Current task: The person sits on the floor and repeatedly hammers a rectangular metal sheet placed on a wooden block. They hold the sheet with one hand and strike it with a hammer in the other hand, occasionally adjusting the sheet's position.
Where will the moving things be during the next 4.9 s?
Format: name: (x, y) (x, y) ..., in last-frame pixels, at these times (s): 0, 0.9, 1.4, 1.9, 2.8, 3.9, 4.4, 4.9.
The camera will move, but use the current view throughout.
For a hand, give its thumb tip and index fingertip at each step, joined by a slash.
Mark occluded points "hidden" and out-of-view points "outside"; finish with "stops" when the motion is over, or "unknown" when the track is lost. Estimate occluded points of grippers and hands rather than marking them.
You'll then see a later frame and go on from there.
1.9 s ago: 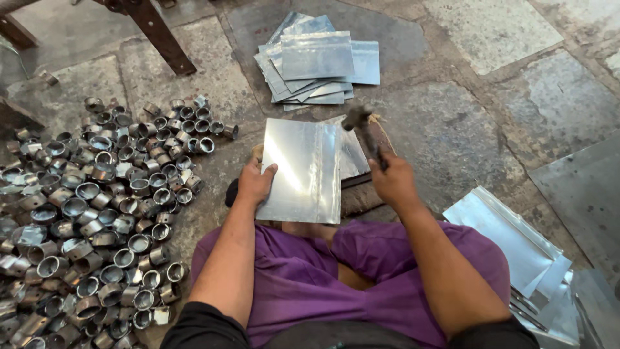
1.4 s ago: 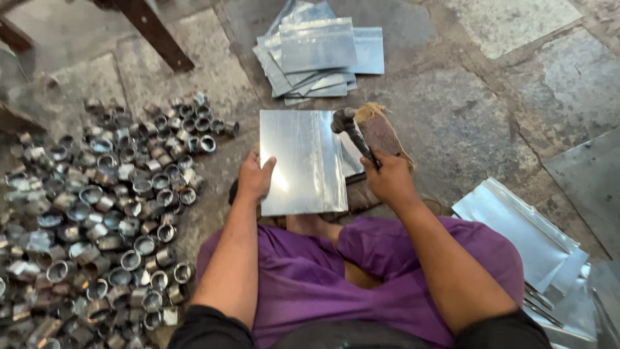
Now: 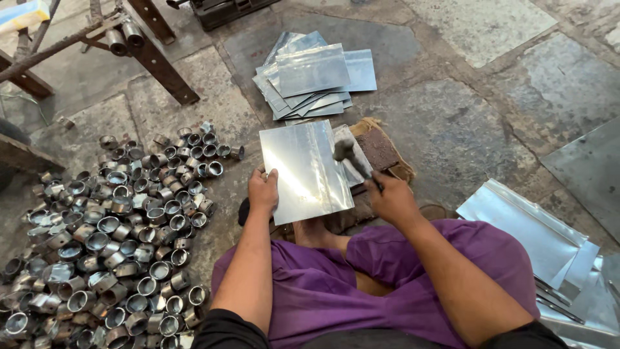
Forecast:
ball-peen hammer: (355, 161) (378, 162) (373, 161) (371, 162) (383, 161) (366, 175) (425, 174) (396, 176)
rectangular metal sheet: (305, 172) (309, 172) (306, 169) (303, 170) (299, 166) (294, 160) (305, 162) (306, 166)
right hand: (367, 179)/(372, 168) (386, 192)/(387, 182) (379, 190)/(381, 182) (379, 191)/(381, 184) (390, 193)/(390, 181) (380, 203)/(383, 198) (401, 202)/(401, 183) (387, 208)/(386, 196)

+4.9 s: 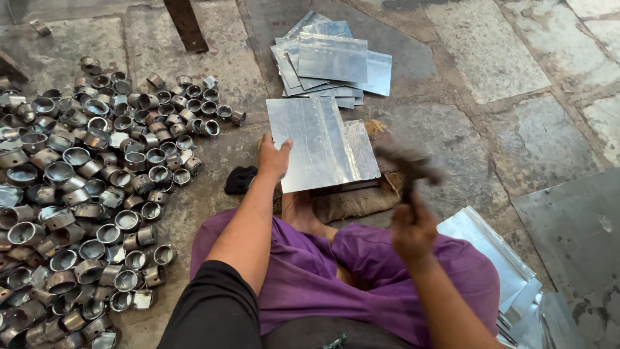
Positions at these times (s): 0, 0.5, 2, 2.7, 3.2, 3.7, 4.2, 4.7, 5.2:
ball-peen hammer: (410, 175) (415, 170) (432, 117) (364, 137) (386, 127) (404, 179) stops
rectangular metal sheet: (311, 143) (314, 146) (323, 167) (324, 167) (321, 167) (327, 147) (329, 142) (328, 149) (326, 156)
left hand: (289, 140)/(279, 137) (291, 142)/(282, 139) (302, 158)/(292, 151) (302, 159)/(292, 151) (298, 155)/(291, 150) (292, 143)/(297, 145) (297, 144)/(306, 145) (302, 135)/(307, 127) (286, 153)/(277, 145)
right hand: (394, 203)/(394, 192) (400, 198)/(395, 185) (411, 161)/(408, 148) (376, 154)/(378, 147) (389, 151)/(395, 147) (400, 188)/(399, 190) stops

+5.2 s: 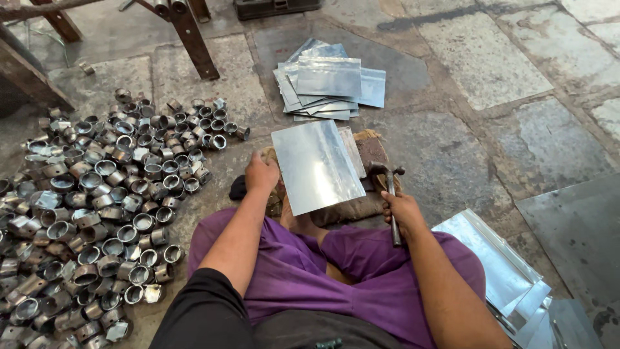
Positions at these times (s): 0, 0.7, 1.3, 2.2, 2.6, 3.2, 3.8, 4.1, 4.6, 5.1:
ball-peen hammer: (390, 184) (498, 138) (386, 146) (365, 136) (339, 165) (350, 147) (365, 129) (363, 149) (395, 139) (404, 131)
rectangular metal sheet: (316, 166) (294, 146) (292, 145) (297, 147) (298, 153) (301, 162) (299, 163) (299, 165) (301, 171) (301, 175)
left hand: (278, 163)/(270, 156) (278, 149)/(262, 149) (278, 149)/(261, 150) (280, 153)/(264, 150) (280, 157)/(265, 152) (283, 161)/(265, 158) (283, 164)/(270, 153) (282, 165)/(267, 153) stops
right hand: (384, 193)/(385, 198) (441, 180)/(461, 166) (376, 188)/(380, 176) (371, 176)/(377, 166) (358, 186)/(363, 174) (360, 175)/(368, 165) (371, 171)/(377, 159) (361, 181)/(365, 172) (376, 172)/(382, 159) (385, 171)/(391, 155)

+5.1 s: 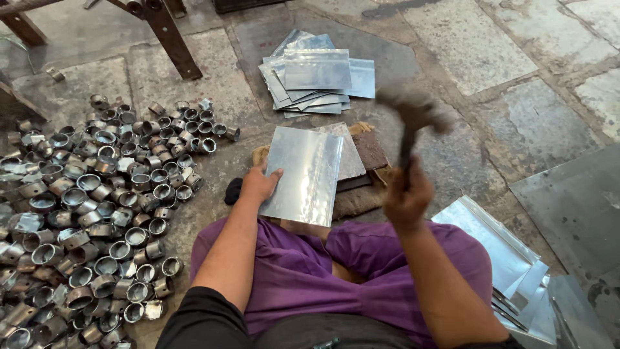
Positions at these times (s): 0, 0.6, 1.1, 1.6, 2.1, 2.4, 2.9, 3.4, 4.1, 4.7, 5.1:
ball-peen hammer: (411, 128) (386, 134) (389, 124) (364, 137) (349, 140) (355, 135) (361, 167) (355, 159) (356, 167) stops
rectangular metal sheet: (301, 175) (301, 176) (302, 179) (305, 183) (312, 177) (311, 179) (285, 122) (310, 74) stops
left hand: (281, 171)/(264, 157) (281, 171)/(265, 157) (282, 173)/(265, 159) (285, 175)/(267, 159) (291, 174)/(275, 160) (289, 173)/(274, 161) (263, 137)/(265, 141) (270, 157)/(262, 152) (265, 170)/(259, 167) (259, 167)/(252, 168) (257, 168)/(249, 169)
right hand: (392, 170)/(398, 154) (378, 167)/(381, 159) (380, 160)/(384, 148) (372, 162)/(378, 153) (367, 160)/(370, 148) (365, 171)/(368, 164) (366, 194)/(371, 180) (366, 197)/(369, 176) (502, 240)/(509, 236) (514, 275)/(523, 282) (512, 252)/(531, 260)

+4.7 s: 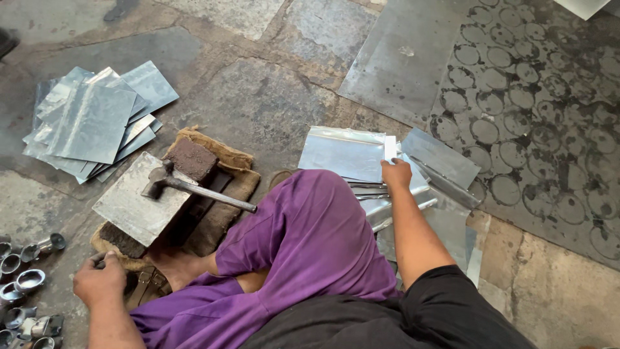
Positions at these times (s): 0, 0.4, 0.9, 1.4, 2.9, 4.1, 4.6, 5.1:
ball-peen hammer: (186, 186) (186, 186) (186, 186) (186, 186) (193, 180) (344, 105) (280, 90) (180, 173)
rectangular metal sheet: (341, 155) (341, 153) (322, 152) (294, 134) (122, 223) (106, 209) stops
left hand: (111, 253)/(106, 258) (110, 255)/(104, 262) (109, 257)/(105, 263) (108, 248)/(106, 247) (102, 241)/(94, 248) (100, 218)/(78, 227) stops
right hand: (382, 160)/(393, 159) (370, 144)/(387, 137) (364, 131)/(367, 130) (321, 108)/(322, 105) (223, 207)/(224, 193) (208, 241)/(213, 235) (208, 199)/(214, 194) (213, 208)/(222, 204)

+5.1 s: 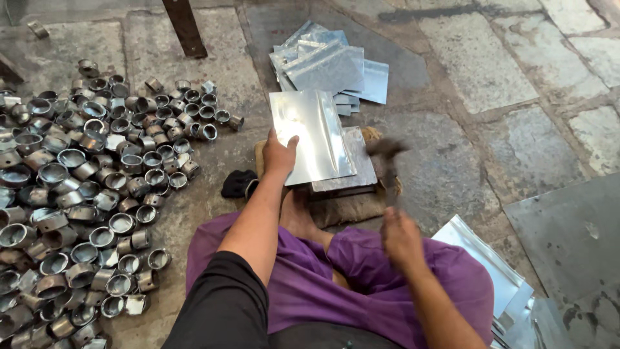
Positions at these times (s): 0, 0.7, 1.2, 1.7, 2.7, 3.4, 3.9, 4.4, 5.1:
ball-peen hammer: (388, 165) (387, 153) (435, 195) (586, 231) (349, 168) (372, 159) (530, 269) (543, 231) (550, 231)
rectangular metal sheet: (312, 137) (314, 136) (314, 139) (315, 141) (313, 144) (316, 146) stops
right hand: (394, 210)/(396, 213) (417, 204)/(414, 207) (358, 221)/(364, 225) (367, 212)/(370, 217) (377, 218)/(381, 220) (381, 204)/(386, 203) (441, 219)/(437, 215) (575, 266)/(532, 239) (577, 251)/(540, 222)

